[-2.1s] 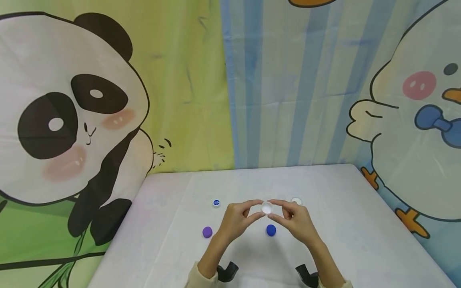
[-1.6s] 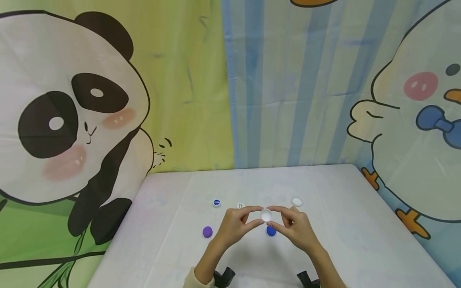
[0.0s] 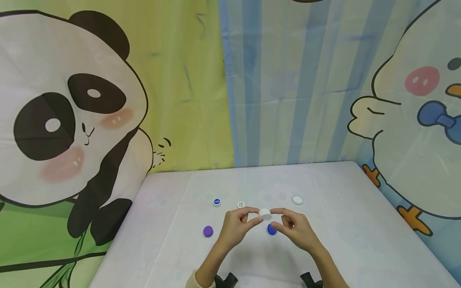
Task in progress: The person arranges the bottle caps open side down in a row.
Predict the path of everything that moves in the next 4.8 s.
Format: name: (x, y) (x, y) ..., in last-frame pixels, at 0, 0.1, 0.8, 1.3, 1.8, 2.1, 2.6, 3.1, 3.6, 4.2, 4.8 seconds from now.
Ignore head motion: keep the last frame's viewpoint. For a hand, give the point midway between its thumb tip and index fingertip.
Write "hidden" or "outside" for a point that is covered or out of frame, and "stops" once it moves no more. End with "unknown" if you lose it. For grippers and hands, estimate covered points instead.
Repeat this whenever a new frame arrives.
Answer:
small white bottle cap: (265, 214) (266, 215) (269, 221) (270, 217) (270, 216) (271, 208) (271, 192) (271, 201) (271, 204) hidden hidden
left hand: (261, 217) (261, 218) (264, 223) (263, 220) (266, 219) (266, 210) (267, 195) (269, 203) (267, 205) (287, 198) (291, 204)
right hand: (269, 221) (270, 220) (271, 222) (272, 220) (272, 219) (273, 211) (272, 195) (273, 203) (274, 205) (303, 195) (299, 200)

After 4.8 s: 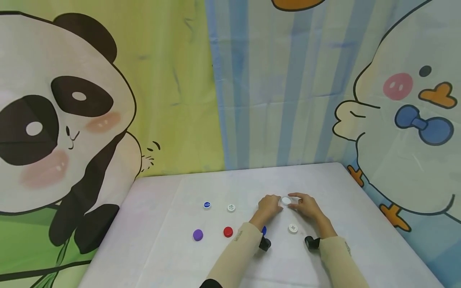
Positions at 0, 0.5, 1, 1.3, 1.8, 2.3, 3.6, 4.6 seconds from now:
wide white bottle cap: (286, 201) (284, 201) (279, 198) (273, 209) (263, 217) (259, 218) (253, 215) (253, 215)
left hand: (280, 205) (279, 203) (274, 199) (267, 210) (258, 220) (254, 220) (250, 219) (248, 219)
right hand: (288, 201) (286, 201) (282, 200) (277, 212) (267, 220) (263, 221) (259, 219) (258, 219)

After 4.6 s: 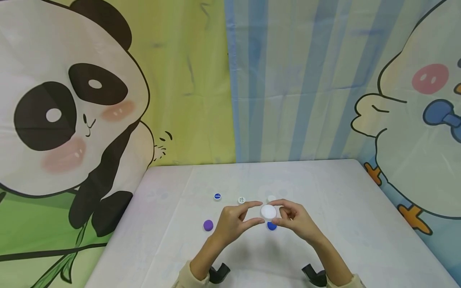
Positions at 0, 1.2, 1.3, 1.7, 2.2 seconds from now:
wide white bottle cap: (268, 212) (297, 195) (298, 197) (299, 202) (298, 204)
left hand: (260, 215) (294, 196) (295, 198) (296, 203) (294, 206)
right hand: (270, 215) (299, 197) (300, 199) (300, 203) (300, 205)

